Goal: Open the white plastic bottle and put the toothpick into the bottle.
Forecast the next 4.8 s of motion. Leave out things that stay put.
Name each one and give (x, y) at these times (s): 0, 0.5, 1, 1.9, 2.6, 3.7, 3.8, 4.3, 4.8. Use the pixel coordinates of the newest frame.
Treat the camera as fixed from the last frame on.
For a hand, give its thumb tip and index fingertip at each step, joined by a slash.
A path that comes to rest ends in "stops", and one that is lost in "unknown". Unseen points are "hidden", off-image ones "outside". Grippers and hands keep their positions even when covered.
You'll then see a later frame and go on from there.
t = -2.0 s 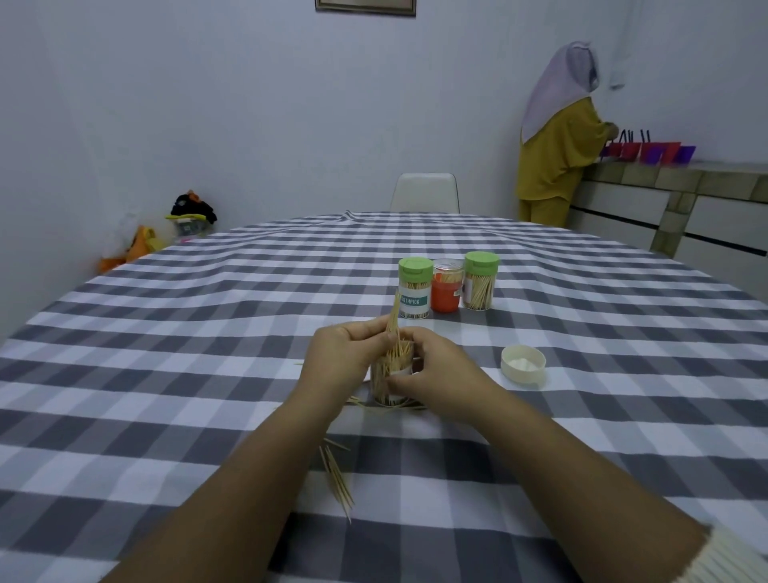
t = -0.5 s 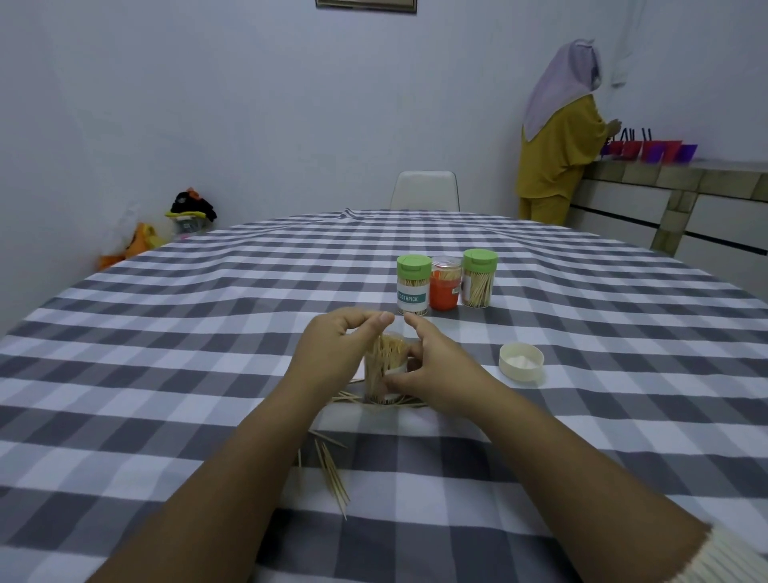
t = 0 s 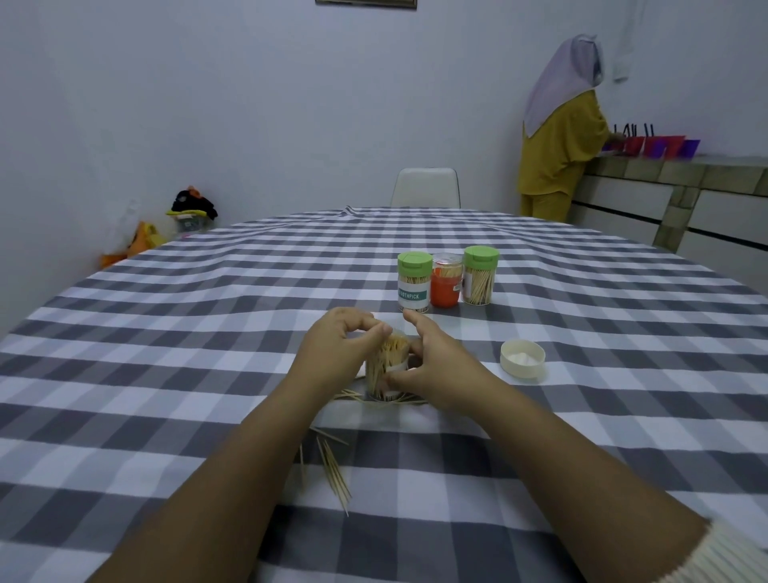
bunch of wooden toothpicks: hidden (330, 385) (330, 385) (336, 389) (316, 326) (374, 324) (374, 326) (386, 338) hidden
left hand: (387, 322)/(388, 332) (338, 343)/(349, 348) (301, 369)/(329, 356) (324, 383)/(326, 383) (314, 324)/(327, 329) (385, 319)/(397, 318) (385, 320)/(393, 322) (403, 294)/(406, 280) (397, 306)/(405, 308)
right hand: (381, 378)/(402, 304) (386, 372)/(395, 320) (385, 372)/(394, 321) (385, 380)/(386, 329) stops

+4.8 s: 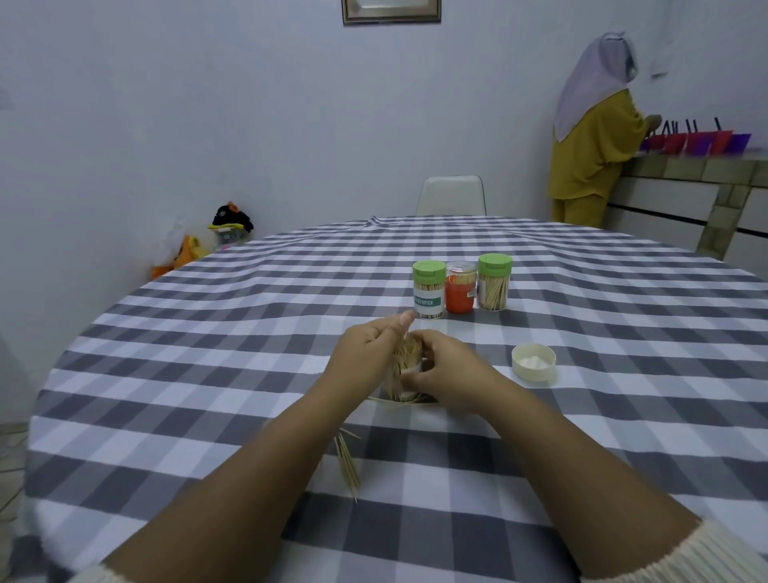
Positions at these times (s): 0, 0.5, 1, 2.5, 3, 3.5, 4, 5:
clear plastic toothpick bottle: (403, 370) (412, 367) (442, 355) (410, 365) (407, 366) (406, 367) (412, 368) (418, 368)
bunch of wooden toothpicks: (347, 463) (347, 463) (347, 463) (347, 463) (345, 461) (328, 448) (356, 406) (345, 410)
left hand: (406, 312)/(416, 313) (367, 334)/(370, 335) (405, 370)/(404, 378) (329, 398)/(326, 407) (346, 428)/(318, 436) (342, 442)/(341, 430) (355, 393)/(370, 386) (357, 425)/(342, 396)
right hand: (396, 378)/(398, 338) (407, 374)/(410, 335) (432, 363)/(442, 325) (401, 372)/(406, 336) (398, 375)/(405, 338) (397, 377)/(405, 341) (401, 381)/(409, 343) (408, 376)/(416, 340)

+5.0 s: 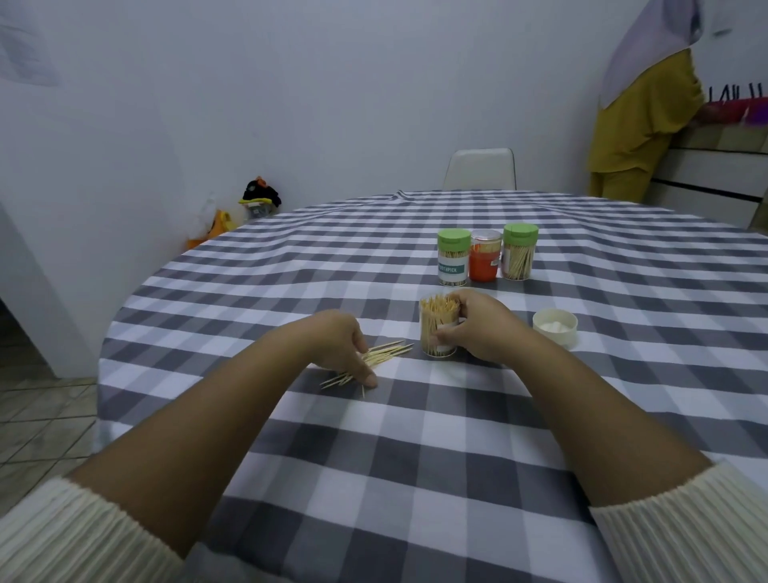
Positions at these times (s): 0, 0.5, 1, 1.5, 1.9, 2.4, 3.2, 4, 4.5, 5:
bunch of wooden toothpicks: (370, 362) (366, 359) (373, 356) (385, 349) (399, 341) (384, 310) (417, 262) (439, 300) hidden hidden
left hand: (381, 377)/(367, 352) (362, 359)/(363, 352) (357, 366)/(351, 357) (377, 352)/(378, 335) (384, 341)/(385, 339) (368, 332)/(367, 329) (413, 251)/(424, 249) (441, 282)/(435, 279) (369, 336)/(372, 332) (390, 330)/(399, 337)

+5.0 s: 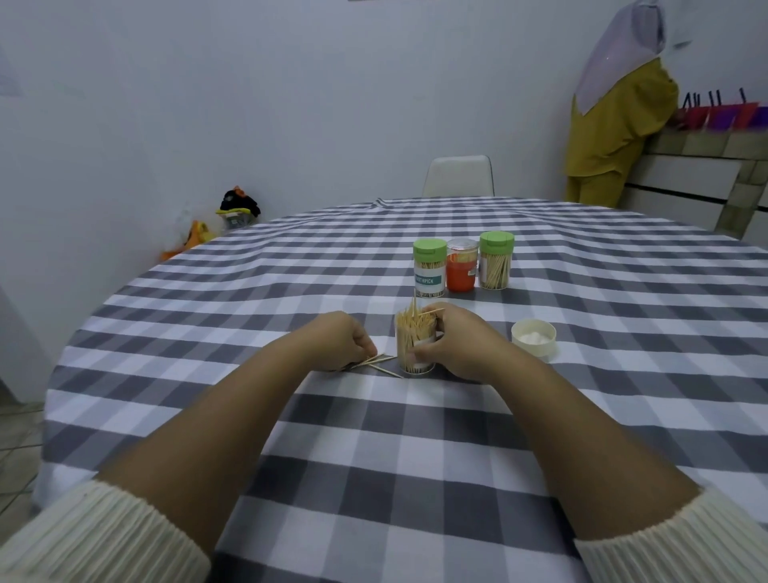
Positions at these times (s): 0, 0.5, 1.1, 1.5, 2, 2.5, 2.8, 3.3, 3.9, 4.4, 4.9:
clear plastic toothpick bottle: (416, 344) (419, 342) (415, 343) (415, 343) (414, 345) (415, 344) (416, 344) (419, 345) (431, 350) (427, 345) (425, 340)
few wooden toothpicks: (371, 362) (388, 365) (359, 364) (360, 356) (356, 305) (398, 304) hidden hidden hidden hidden hidden
left hand: (365, 347)/(375, 354) (379, 357)/(374, 356) (348, 360)/(343, 359) (352, 358)/(345, 353) (363, 303)/(360, 295) (398, 294)/(401, 297) (410, 301)/(407, 290) (434, 348)/(417, 293) (438, 358)/(387, 293) (437, 348)/(394, 290) (439, 340)/(424, 294)
right hand: (410, 349)/(414, 315) (413, 351)/(417, 316) (410, 349)/(414, 317) (411, 350)/(414, 317) (410, 349)/(415, 320) (409, 350)/(413, 315) (414, 345)/(413, 322) (420, 305)/(414, 301) (409, 301)/(400, 286) (429, 287)/(405, 291) (435, 295)/(429, 292)

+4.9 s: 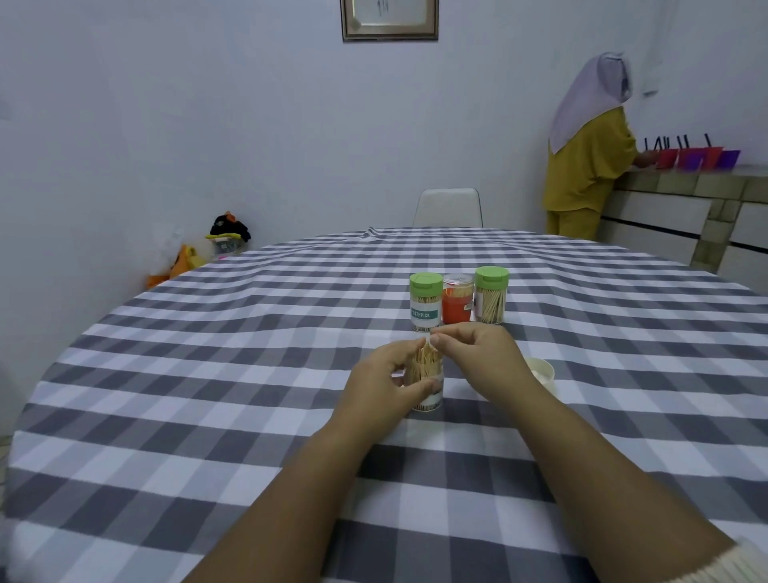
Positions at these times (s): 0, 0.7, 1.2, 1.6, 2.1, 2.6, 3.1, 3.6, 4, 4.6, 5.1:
white plastic lid: (540, 374) (540, 374) (540, 374) (503, 358) (463, 341) (431, 345) stops
left hand: (439, 379)/(422, 331) (438, 375)/(401, 312) (440, 376)/(419, 317) (442, 376)/(430, 336) (443, 381)/(414, 333) (442, 376)/(416, 327) (437, 379)/(410, 316) stops
right hand: (434, 333)/(427, 329) (416, 332)/(415, 328) (444, 318)/(429, 325) (508, 381)/(498, 355) (455, 320)/(458, 313) (419, 363)/(424, 332) (406, 360)/(431, 321) (413, 351)/(428, 314) (408, 356)/(429, 320) (416, 363)/(428, 322) (410, 362)/(427, 328)

